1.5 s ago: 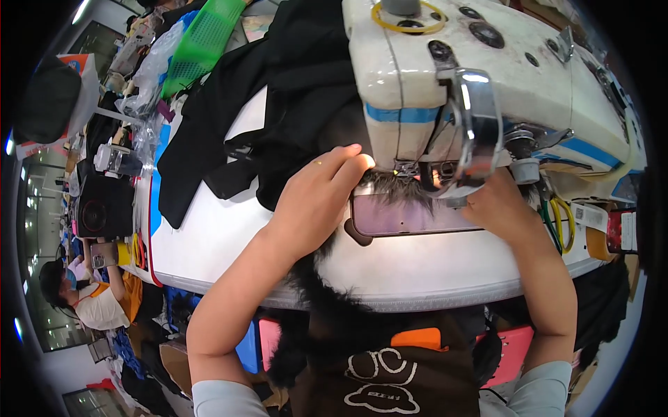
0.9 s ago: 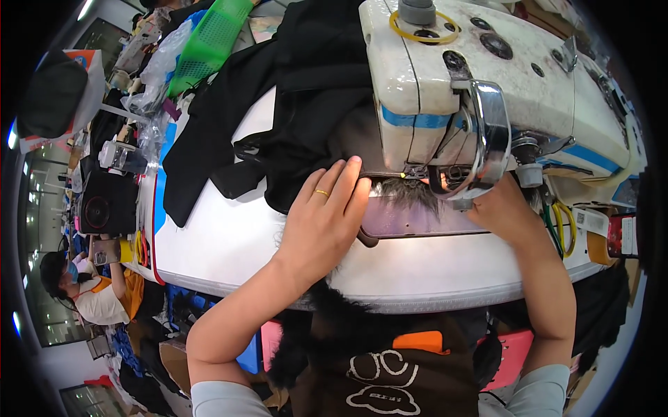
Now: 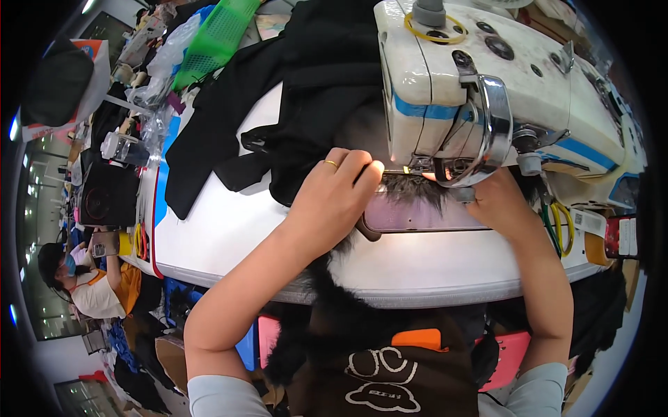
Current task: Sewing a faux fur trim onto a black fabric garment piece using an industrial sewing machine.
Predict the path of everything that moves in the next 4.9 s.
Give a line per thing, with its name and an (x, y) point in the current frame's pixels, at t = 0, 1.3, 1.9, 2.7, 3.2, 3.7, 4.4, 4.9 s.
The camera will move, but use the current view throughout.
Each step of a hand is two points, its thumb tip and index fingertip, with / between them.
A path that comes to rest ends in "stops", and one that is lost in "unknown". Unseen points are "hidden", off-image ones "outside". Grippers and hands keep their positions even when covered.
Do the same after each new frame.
left hand: (357, 190)/(367, 171) (366, 191)/(378, 179) (364, 194)/(386, 176) (359, 189)/(378, 169) (370, 203)/(387, 180) (362, 204)/(378, 178) (350, 202)/(359, 184) (367, 197)/(381, 177)
right hand: (456, 190)/(451, 185) (474, 190)/(474, 190) (472, 189)/(469, 187) (468, 180)/(458, 172) (472, 194)/(458, 181) (455, 200)/(455, 196) (454, 197)/(446, 191) (473, 188)/(468, 180)

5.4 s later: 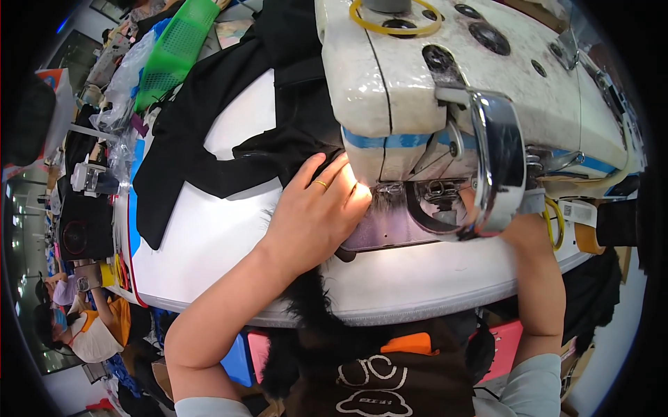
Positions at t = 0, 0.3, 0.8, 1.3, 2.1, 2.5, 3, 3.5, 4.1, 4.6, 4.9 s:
black fabric garment piece: (294, 117) (290, 115) (289, 119) (293, 129) (305, 117) (309, 113) (289, 134) (299, 133) (305, 131) (298, 132) (304, 130)
black faux fur trim strip: (307, 289) (306, 287) (305, 291) (299, 299) (291, 289) (287, 291) (284, 310) (278, 303) (280, 320) (277, 312) (277, 306)
left hand: (352, 209)/(357, 196) (350, 203)/(351, 196) (348, 205)/(353, 200) (338, 209)/(344, 191) (339, 203)/(348, 194) (343, 197)/(350, 188) (335, 211)/(350, 190) (329, 213)/(346, 186) (332, 219)/(349, 187) (326, 223)/(347, 195) (334, 214)/(349, 190)
right hand: (465, 191)/(457, 189) (459, 179)/(442, 172) (426, 198)/(422, 188) (448, 191)/(429, 184) (456, 185)/(443, 177) (456, 181)/(449, 177) (443, 191)/(422, 180) (454, 187)/(430, 176) (456, 191)/(430, 180) (437, 200)/(419, 190) (448, 193)/(425, 185)

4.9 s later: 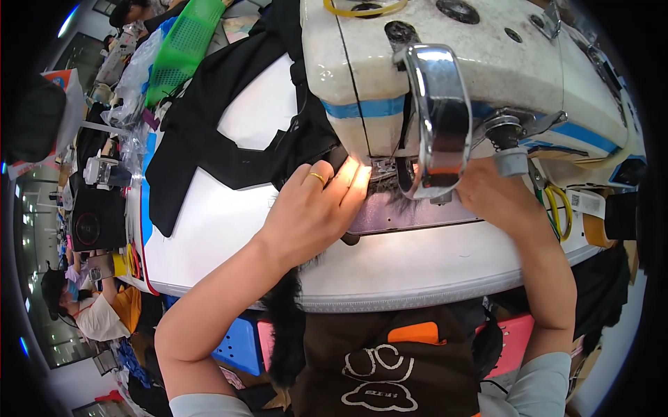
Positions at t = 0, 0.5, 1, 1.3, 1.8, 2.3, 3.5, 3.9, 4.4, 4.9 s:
black fabric garment piece: (312, 117) (314, 117) (316, 111) (319, 106) (307, 115) (315, 119) (325, 107) (324, 107) (327, 104) (333, 96)
left hand: (342, 199)/(357, 175) (349, 192)/(357, 182) (348, 187)/(353, 183) (350, 182)/(355, 177) (349, 193)/(360, 181) stops
right hand: (456, 180)/(433, 171) (459, 174)/(431, 165) (464, 180)/(451, 177) (462, 172)/(453, 171) (441, 189)/(440, 180) (437, 188)/(429, 181) (442, 181)/(443, 177) (443, 182)/(435, 174) (441, 182)/(435, 177) (454, 169)/(452, 159)

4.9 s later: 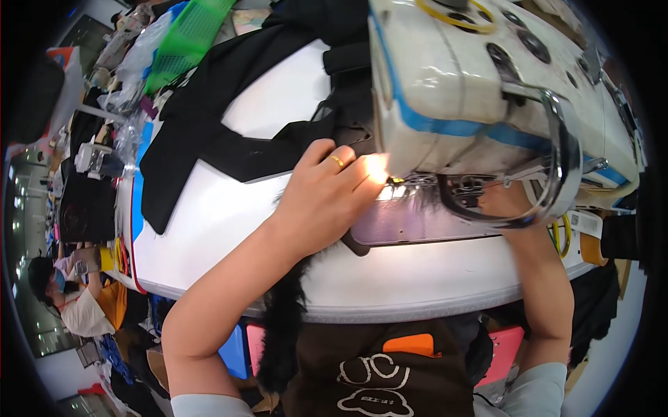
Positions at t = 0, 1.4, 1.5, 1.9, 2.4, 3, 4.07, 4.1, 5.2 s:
black fabric garment piece: (344, 99) (340, 106) (339, 107) (339, 109) (329, 121) (339, 108) (347, 96) (346, 96) (342, 104)
black faux fur trim strip: (286, 288) (280, 312) (282, 310) (279, 306) (279, 297) (279, 294) (279, 289) (278, 290) (282, 300)
left hand: (359, 199)/(371, 185) (343, 221)/(364, 192) (342, 223)/(368, 193) (333, 219)/(357, 191) (341, 208)/(373, 182) (350, 210)/(378, 186) (355, 202)/(379, 183) (355, 202)/(379, 183) (352, 213)/(365, 195)
right hand: (458, 182)/(457, 172) (441, 200)/(404, 194) (438, 199)/(400, 193) (428, 199)/(401, 192) (446, 203)/(430, 192) (451, 202)/(435, 195) (449, 189)/(450, 186) (448, 190)/(448, 188) (437, 200)/(417, 196)

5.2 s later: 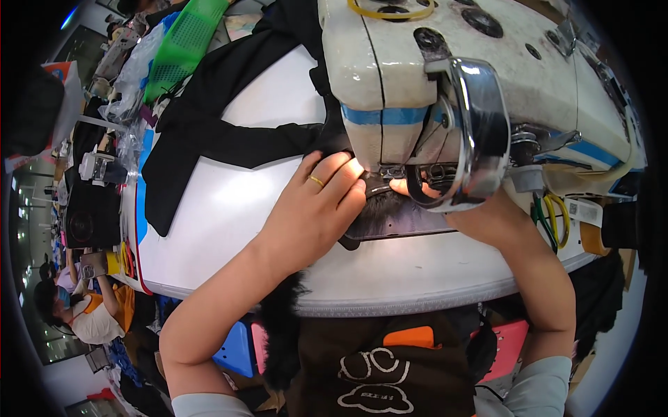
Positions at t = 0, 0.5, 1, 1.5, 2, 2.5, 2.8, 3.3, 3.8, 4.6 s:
black fabric garment piece: (332, 104) (330, 111) (333, 109) (338, 105) (337, 103) (340, 107) (339, 108) (333, 116) (340, 116) (343, 106)
black faux fur trim strip: (280, 295) (280, 297) (278, 285) (280, 281) (278, 281) (281, 294) (281, 298) (281, 294) (283, 288) (280, 280)
left hand: (345, 209)/(357, 191) (343, 218)/(370, 191) (342, 204)/(368, 181) (344, 196)/(372, 178) (339, 191)/(365, 177) (349, 204)/(368, 186) (352, 212)/(368, 191) (348, 211)/(364, 192) (349, 204)/(368, 188) (344, 192)/(361, 180)
right hand: (431, 194)/(411, 191) (434, 202)/(428, 195) (441, 199)/(438, 187) (439, 188)/(433, 180) (436, 177)/(436, 170) (454, 192)/(444, 178) (432, 201)/(430, 192) (430, 196)/(429, 185) (439, 191)/(433, 178) (443, 187)/(435, 167)

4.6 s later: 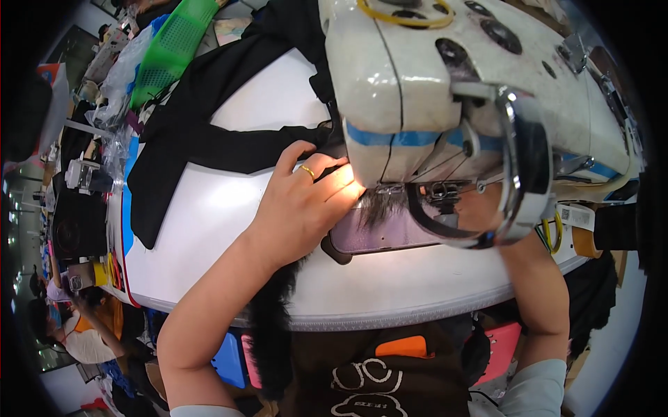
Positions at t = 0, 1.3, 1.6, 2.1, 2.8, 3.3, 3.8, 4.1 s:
black fabric garment piece: (335, 113) (323, 124) (284, 130) (326, 127) (323, 128) (334, 116) (339, 113) (338, 103)
left hand: (336, 202)/(353, 191) (336, 203)/(355, 187) (330, 195)/(341, 185) (331, 213)/(349, 195) (336, 214)/(348, 202) (333, 204)/(352, 184) (336, 196)/(345, 186) (348, 181)/(349, 175)
right hand: (436, 195)/(428, 175) (425, 205)/(416, 198) (435, 199)/(421, 190) (451, 209)/(426, 200) (446, 199)/(421, 192) (454, 201)/(445, 196) (454, 202)/(444, 182) (439, 191)/(443, 186)

